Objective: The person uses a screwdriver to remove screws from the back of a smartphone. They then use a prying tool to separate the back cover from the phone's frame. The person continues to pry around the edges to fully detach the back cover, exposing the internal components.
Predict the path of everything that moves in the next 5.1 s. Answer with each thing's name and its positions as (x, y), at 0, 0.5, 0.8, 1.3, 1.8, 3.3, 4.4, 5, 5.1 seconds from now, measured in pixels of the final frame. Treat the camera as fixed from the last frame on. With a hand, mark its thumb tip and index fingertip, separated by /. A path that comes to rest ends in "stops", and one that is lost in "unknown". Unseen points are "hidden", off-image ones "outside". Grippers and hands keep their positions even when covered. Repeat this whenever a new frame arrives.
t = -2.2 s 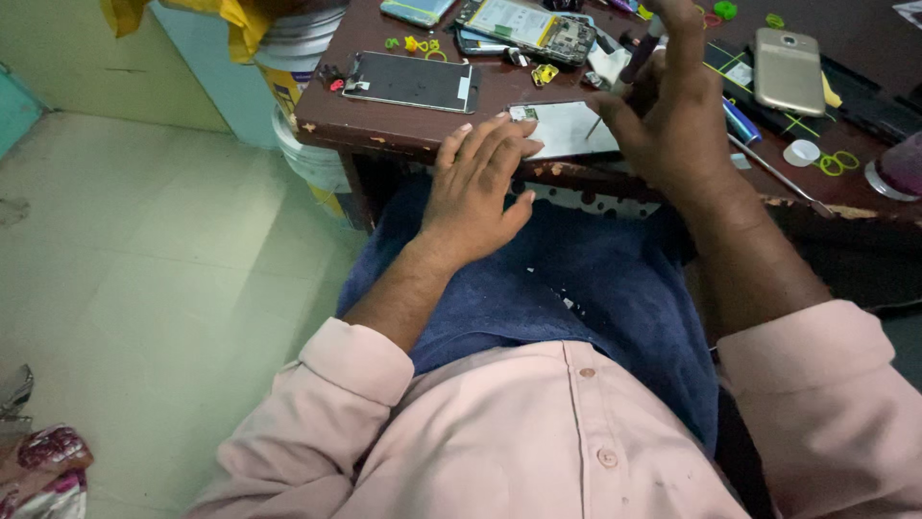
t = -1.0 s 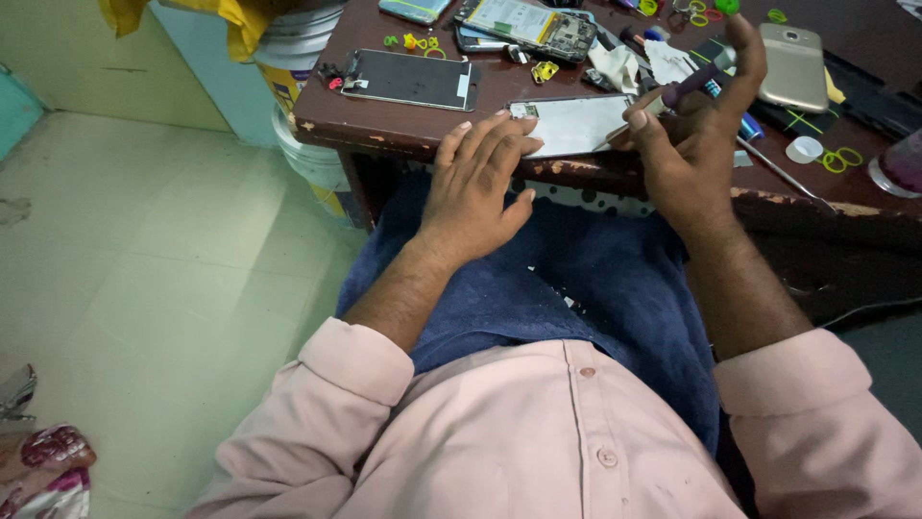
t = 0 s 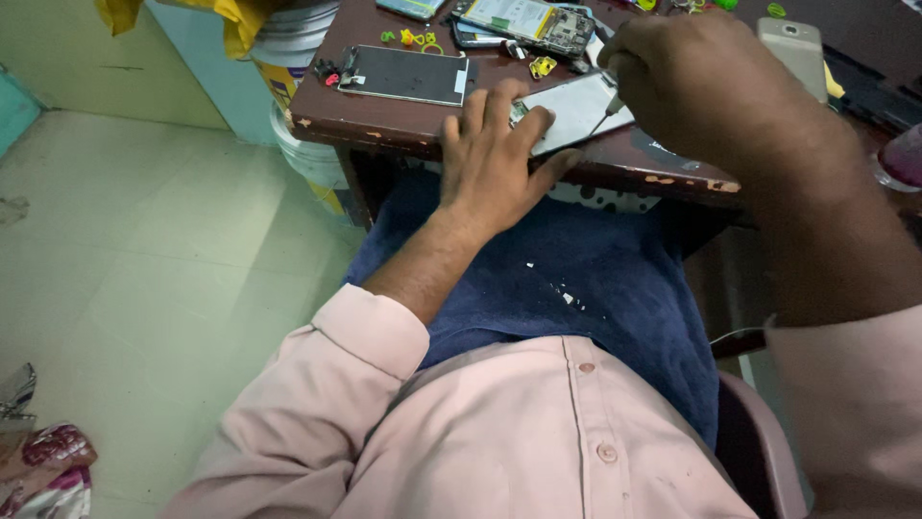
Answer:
dark-handled precision screwdriver: (617, 101) (616, 85) (624, 80) (619, 83) (625, 77) (621, 86) (621, 87) (622, 91) (629, 79)
right hand: (615, 65)/(623, 61) (608, 38)/(606, 26) (644, 53)/(631, 15) (619, 29)/(609, 18) (625, 27)/(640, 35) (622, 33)/(623, 22) (620, 43)/(631, 28) (616, 53)/(622, 37) (621, 87)/(607, 22)

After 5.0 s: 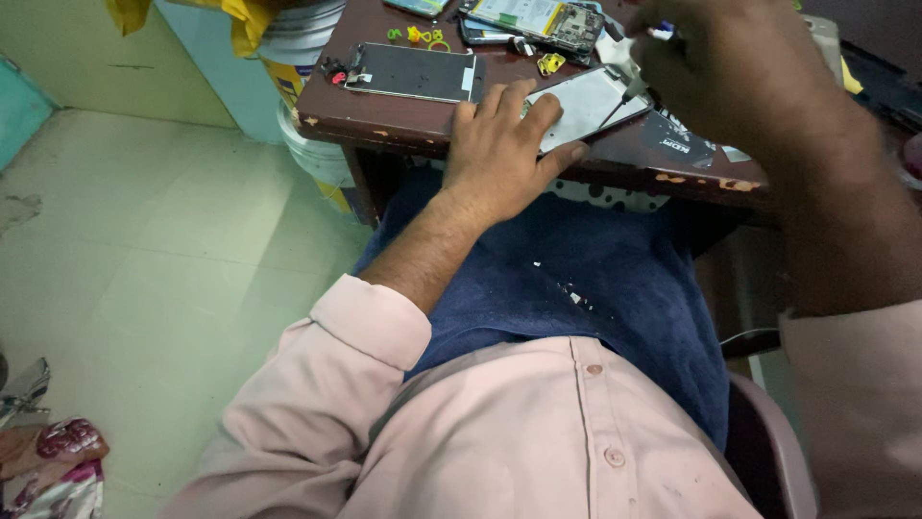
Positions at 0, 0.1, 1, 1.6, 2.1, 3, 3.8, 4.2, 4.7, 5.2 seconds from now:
opened smartphone with silver plate: (586, 107) (586, 106) (587, 105) (587, 107) (581, 110) (587, 127) stops
dark-handled precision screwdriver: (635, 87) (643, 74) (641, 83) (638, 75) (612, 90) (603, 100) (595, 113) (588, 122) (589, 118) (584, 115)
left hand: (581, 151)/(552, 105) (578, 153)/(551, 109) (580, 153)/(553, 110) (560, 159)/(544, 106) (556, 168)/(554, 104) (557, 181)/(556, 111) (558, 183)/(558, 124) (560, 183)/(551, 134) stops
right hand: (630, 48)/(636, 32) (634, 82)/(621, 17) (645, 64)/(651, 15) (638, 76)/(643, 32) (608, 101)/(602, 44) (602, 107)/(589, 49) (589, 125)/(578, 68) (595, 121)/(574, 74) (579, 84)/(564, 48) (582, 94)/(565, 41)

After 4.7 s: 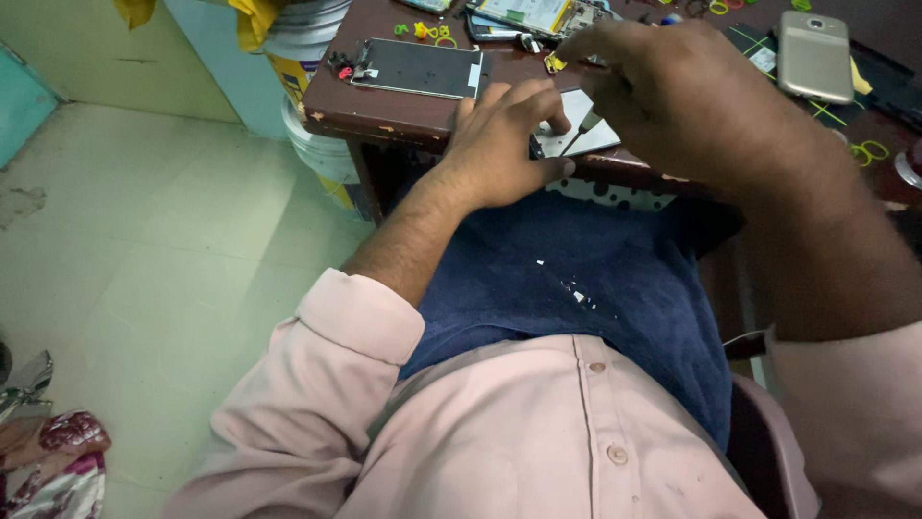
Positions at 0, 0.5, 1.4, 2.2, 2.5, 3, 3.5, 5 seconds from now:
dark-handled precision screwdriver: (595, 117) (590, 113) (597, 110) (591, 111) (590, 110) (597, 108) (597, 105) (580, 70)
left hand: (563, 175)/(559, 129) (563, 177)/(558, 129) (565, 170)/(557, 125) (565, 168)/(555, 126) (572, 162)/(561, 122) (567, 170)/(559, 116) (554, 178)/(556, 124) (560, 173)/(545, 101)
right hand: (585, 82)/(571, 46) (588, 93)/(572, 39) (606, 95)/(573, 40) (599, 87)/(574, 38) (602, 91)/(577, 33) (605, 82)/(586, 47) (587, 89)/(582, 44) (597, 60)/(601, 43)

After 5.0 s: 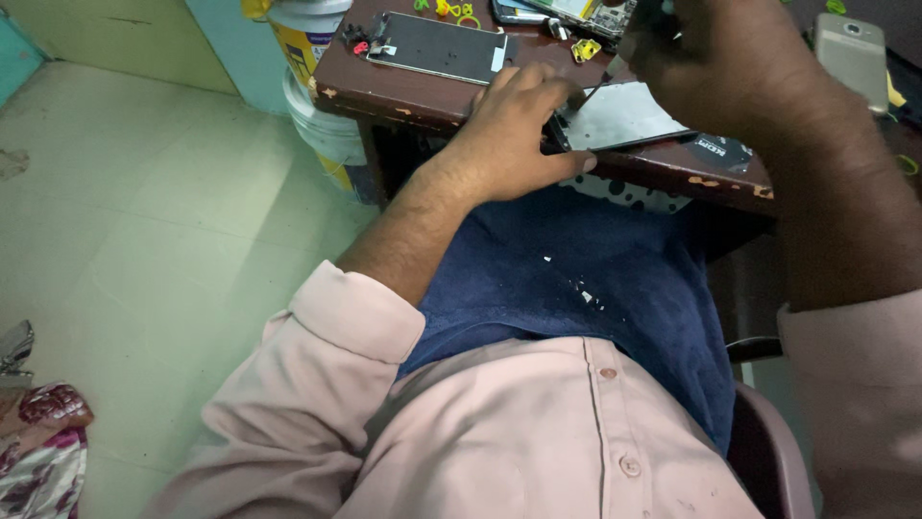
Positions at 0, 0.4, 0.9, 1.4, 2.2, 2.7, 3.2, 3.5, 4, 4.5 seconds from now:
dark-handled precision screwdriver: (619, 61) (612, 63) (629, 50) (628, 45) (627, 48) (629, 36) (622, 38) stops
left hand: (586, 169)/(576, 92) (587, 165)/(560, 73) (586, 167)/(564, 59) (585, 167)/(562, 69) (584, 167)/(563, 73) (587, 164)/(576, 105) stops
right hand: (639, 51)/(645, 32) (627, 45)/(643, 31) (648, 39)/(655, 12) (642, 30)/(655, 18) (646, 30)/(661, 24) (647, 20)/(660, 17) (638, 25)/(650, 24) stops

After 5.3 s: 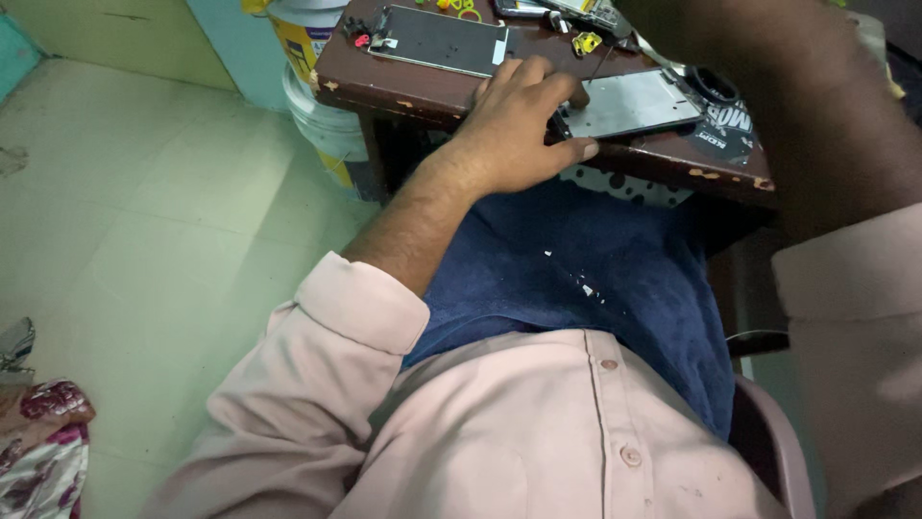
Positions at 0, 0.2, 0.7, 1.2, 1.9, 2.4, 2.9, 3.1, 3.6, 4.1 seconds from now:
dark-handled precision screwdriver: (622, 27) (616, 33) (623, 31) (658, 25) (664, 29) (665, 24) (623, 32) (615, 36) (606, 50) (605, 57)
left hand: (587, 154)/(576, 101) (587, 155)/(575, 103) (587, 156)/(575, 102) (586, 155)/(575, 99) (587, 155)/(576, 100) (586, 154)/(572, 98) (587, 163)/(560, 35) (583, 168)/(564, 36) (583, 164)/(557, 79) (583, 163)/(566, 83)
right hand: (635, 9)/(647, 13) (632, 7)/(644, 11) (645, 3)/(656, 10) (661, 1)/(671, 7) (660, 2)/(671, 11) outside/(664, 8) outside/(652, 14) (632, 1)/(644, 13) (617, 13)/(630, 23) (614, 19)/(625, 24)

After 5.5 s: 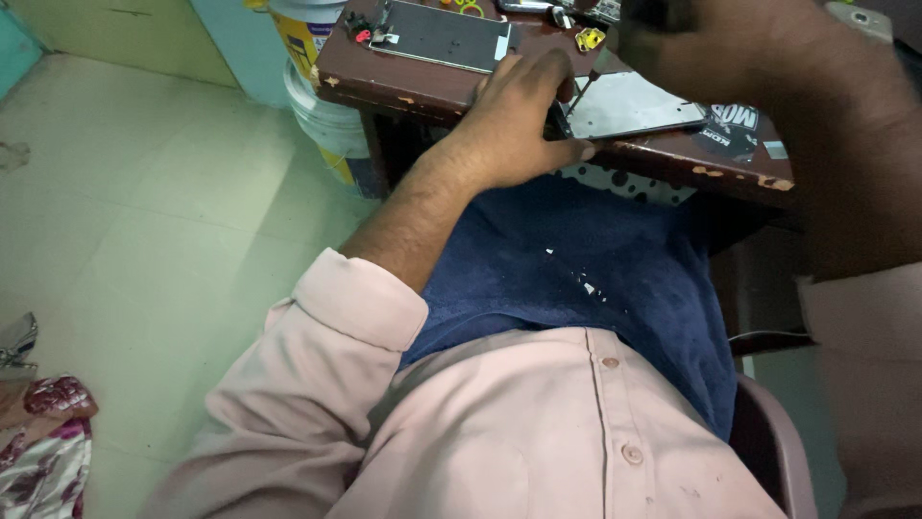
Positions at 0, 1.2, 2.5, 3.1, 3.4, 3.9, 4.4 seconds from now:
right hand: (625, 38)/(642, 34) (620, 22)/(631, 20) (618, 22)/(627, 6) (596, 18)/(612, 16) (609, 39)/(624, 25) (603, 33)/(628, 22) (613, 38)/(633, 38)

